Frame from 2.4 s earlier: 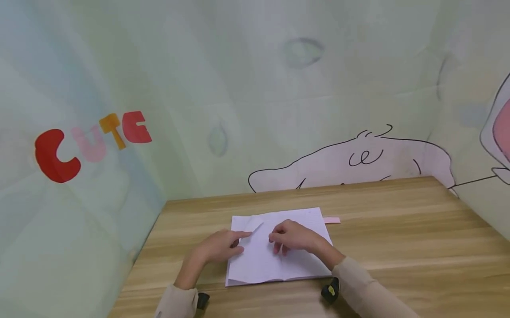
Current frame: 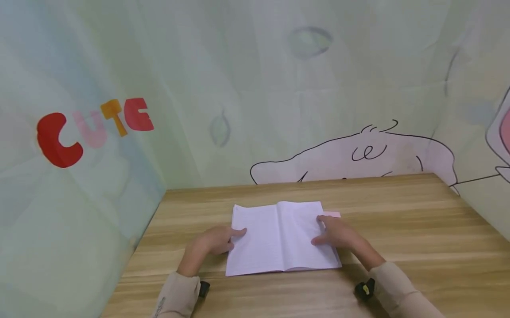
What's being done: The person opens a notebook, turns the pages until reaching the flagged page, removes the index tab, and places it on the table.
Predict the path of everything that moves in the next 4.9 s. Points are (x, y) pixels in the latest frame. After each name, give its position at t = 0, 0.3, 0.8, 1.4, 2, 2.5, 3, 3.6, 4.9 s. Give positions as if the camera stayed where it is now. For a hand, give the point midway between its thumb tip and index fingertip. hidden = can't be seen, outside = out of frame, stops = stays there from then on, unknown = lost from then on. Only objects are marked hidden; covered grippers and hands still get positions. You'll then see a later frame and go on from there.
left hand: (232, 237) (232, 237) (232, 237) (231, 238) (231, 238) (232, 239) (231, 237) (229, 237) (236, 227)
right hand: (304, 229) (307, 220) (306, 219) (299, 210) (290, 205) (281, 196) (267, 199) (249, 219) (246, 231)

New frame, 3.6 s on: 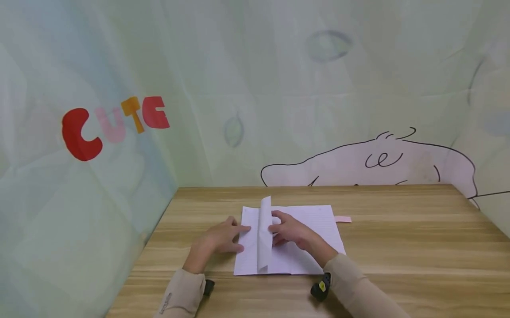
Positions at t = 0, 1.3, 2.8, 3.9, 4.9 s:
left hand: (238, 237) (245, 228) (237, 232) stops
right hand: (258, 221) (255, 232) (316, 229) (317, 206) (311, 204)

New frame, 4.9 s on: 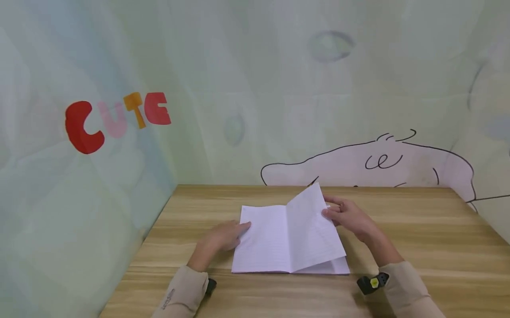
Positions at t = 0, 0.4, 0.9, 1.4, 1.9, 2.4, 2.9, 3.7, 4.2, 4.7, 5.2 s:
left hand: (236, 229) (236, 231) (235, 231) (235, 232) (237, 234) (254, 224) (245, 229) (242, 235) stops
right hand: (311, 203) (297, 198) (287, 204) (274, 214) (260, 224) (252, 228) (258, 224) (310, 226) (317, 228) (316, 231) (313, 233)

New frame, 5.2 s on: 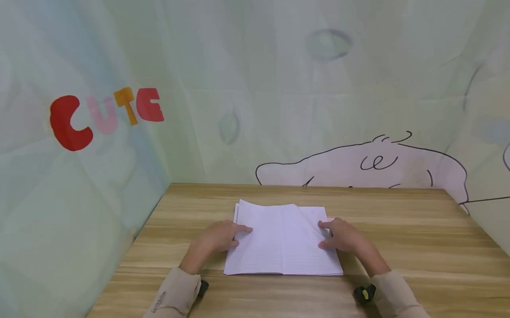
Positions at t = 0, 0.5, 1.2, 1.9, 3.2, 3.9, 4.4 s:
left hand: (234, 236) (234, 236) (235, 237) (234, 238) (233, 238) (247, 227) (249, 227)
right hand: (308, 234) (308, 234) (312, 237) (307, 211) (264, 215) (246, 226) (242, 226)

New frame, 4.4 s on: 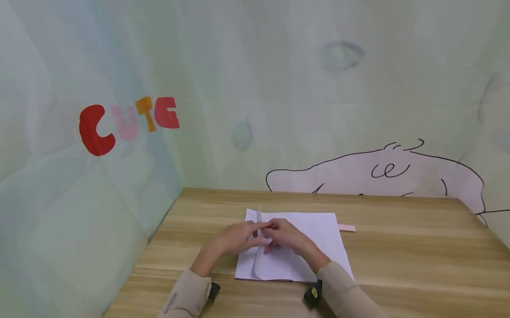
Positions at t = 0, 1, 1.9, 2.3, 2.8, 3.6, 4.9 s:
left hand: (259, 232) (248, 238) (245, 241) stops
right hand: (253, 230) (282, 231) (323, 235) (323, 235) (322, 233) (324, 230) (324, 217)

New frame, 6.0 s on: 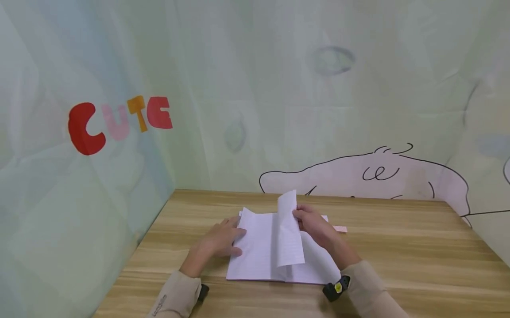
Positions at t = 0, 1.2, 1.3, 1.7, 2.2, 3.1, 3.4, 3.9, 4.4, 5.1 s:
left hand: (235, 240) (251, 233) (251, 234) (245, 233) (242, 231) (236, 235) (235, 235) (235, 234) (235, 236) (235, 241)
right hand: (281, 211) (250, 230) (251, 231) (259, 236) (283, 233) (313, 237) (314, 239) (311, 240) (310, 241) (314, 232)

